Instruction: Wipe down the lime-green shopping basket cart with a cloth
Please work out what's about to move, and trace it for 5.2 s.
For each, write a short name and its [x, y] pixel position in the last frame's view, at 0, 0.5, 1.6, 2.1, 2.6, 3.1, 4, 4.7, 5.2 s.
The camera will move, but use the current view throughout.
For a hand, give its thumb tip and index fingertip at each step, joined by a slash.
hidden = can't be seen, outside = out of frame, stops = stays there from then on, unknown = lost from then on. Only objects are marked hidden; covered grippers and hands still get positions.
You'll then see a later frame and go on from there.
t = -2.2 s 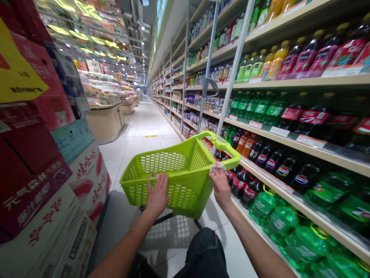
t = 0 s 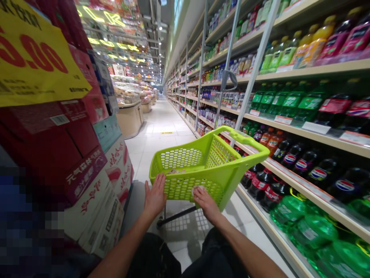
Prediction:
crumpled white patterned cloth: [197, 190] [163, 173] [188, 187] [200, 173] [214, 167] [237, 173] [224, 161] [219, 169] [197, 173]
left hand: [160, 191]/[164, 175] [144, 189]/[149, 173] [164, 183]/[168, 169] [178, 184]/[182, 167] [189, 184]/[193, 168] [190, 186]/[194, 168] [186, 186]/[190, 169] [217, 173]/[221, 161] [201, 174]/[200, 169]
right hand: [199, 193]/[191, 190] [163, 193]/[156, 189] [187, 191]/[181, 189] [202, 184]/[195, 180] [216, 182]/[209, 177] [237, 185]/[230, 178] [228, 167]/[222, 163] [221, 162]/[222, 146] [218, 165]/[216, 157]

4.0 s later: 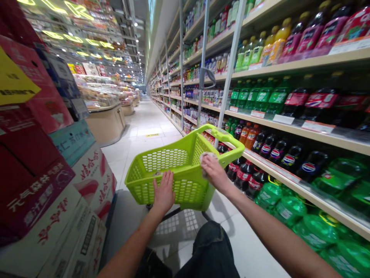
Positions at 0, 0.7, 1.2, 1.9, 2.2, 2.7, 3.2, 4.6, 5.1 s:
lime-green shopping basket cart: [182, 170] [183, 171] [187, 172] [190, 172] stops
crumpled white patterned cloth: [206, 160] [202, 169] [180, 175] [160, 174] [173, 172] [170, 173] [160, 179] [153, 175] [161, 179]
left hand: [170, 191]/[173, 173] [200, 173]/[203, 161] [184, 176]/[183, 171] [157, 181]/[161, 173] [165, 182]/[171, 173] [161, 183]/[167, 174] [156, 178]/[160, 169] [151, 186]/[156, 177] [155, 185]/[157, 174]
right hand: [209, 166]/[204, 162] [202, 162]/[202, 146] [200, 165]/[197, 158] [201, 169]/[198, 163] [199, 170]/[196, 164] [198, 171]/[196, 167] stops

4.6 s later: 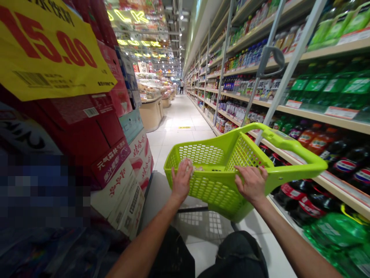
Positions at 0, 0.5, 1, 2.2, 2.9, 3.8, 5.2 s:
lime-green shopping basket cart: [230, 171] [230, 171] [229, 170] [229, 170] [226, 169] [221, 169] [217, 167]
crumpled white patterned cloth: [188, 165] [196, 170] [201, 169] [197, 168] [210, 167] [255, 162] [257, 177]
left hand: [186, 175]/[191, 168] [189, 174]/[193, 164] [189, 172]/[195, 165] [188, 173]/[193, 165] [204, 175]/[206, 161] [195, 171]/[193, 170] [204, 176]/[204, 172]
right hand: [237, 173]/[235, 167] [239, 174]/[236, 167] [238, 174]/[234, 167] [240, 174]/[236, 168] [217, 171]/[216, 159] [266, 170]/[257, 163] [270, 179]/[263, 170]

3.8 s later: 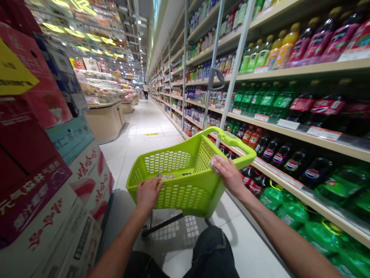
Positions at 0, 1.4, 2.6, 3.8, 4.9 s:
lime-green shopping basket cart: [188, 175] [184, 172] [182, 167] [181, 164] [180, 163]
crumpled white patterned cloth: [214, 162] [218, 175] [168, 190] [184, 198] [176, 192]
left hand: [162, 182]/[161, 181] [172, 185]/[172, 181] [164, 196]/[165, 190] [171, 202]/[175, 192] unknown
right hand: [223, 168]/[216, 163] [227, 175]/[222, 168] [181, 192]/[171, 189] [188, 211]/[180, 204] [173, 202]/[166, 198]

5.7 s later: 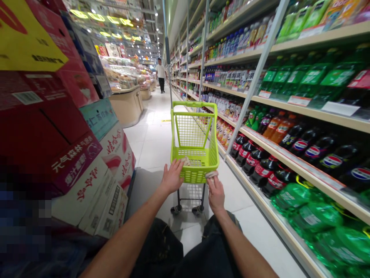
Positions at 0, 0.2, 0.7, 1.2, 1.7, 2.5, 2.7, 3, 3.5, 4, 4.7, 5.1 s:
crumpled white patterned cloth: [211, 175] [213, 177] [224, 163] [219, 162] [214, 162] [212, 160] [208, 159] [214, 161] [196, 163] [192, 163] [185, 164] [186, 164]
left hand: [181, 177]/[184, 162] [182, 178]/[186, 163] [179, 179]/[181, 163] [179, 179]/[182, 164] [181, 180]/[184, 165] [186, 179]/[188, 165] [184, 178]/[187, 164] [184, 178]/[187, 164] [183, 179]/[187, 164] [188, 169]/[190, 160] [193, 170]/[198, 165] [183, 168]/[188, 166]
right hand: [214, 184]/[207, 175] [218, 185]/[213, 175] [222, 176]/[218, 165] [216, 171]/[209, 163] [213, 171]/[208, 162] [209, 169]/[208, 159] [206, 168]/[202, 161] [218, 170]/[211, 161] [204, 174]/[197, 165] [198, 169]/[197, 158] [209, 168]/[205, 164] [210, 170]/[207, 164]

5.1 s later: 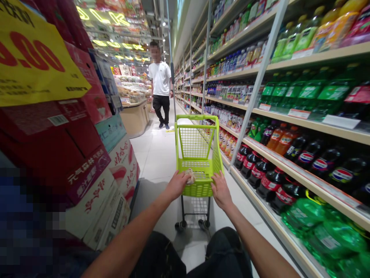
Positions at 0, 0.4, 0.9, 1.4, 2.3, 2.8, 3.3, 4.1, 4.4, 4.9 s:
lime-green shopping basket cart: [198, 158] [194, 161] [184, 164] [178, 167] [176, 166] [176, 165] [177, 163] [172, 161] [172, 161] [169, 160]
crumpled white patterned cloth: [190, 177] [216, 185] [200, 177] [178, 169] [160, 163] [178, 167] [171, 160] [184, 162] [178, 168] [205, 160]
left hand: [186, 181]/[191, 179] [212, 190]/[216, 184] [194, 177]/[200, 172] [169, 170]/[177, 165] [153, 166]/[161, 159] [169, 168]/[175, 163] [163, 164]/[169, 157] [183, 172]/[182, 168] [181, 174]/[181, 165] [172, 171]/[175, 164]
right hand: [213, 183]/[210, 178] [227, 177]/[226, 171] [212, 186]/[209, 183] [213, 182]/[210, 176] [214, 179]/[210, 175] [215, 177]/[211, 174] [214, 176]/[211, 171] [187, 157]/[192, 152] [182, 174]/[178, 161] [210, 173]/[206, 160]

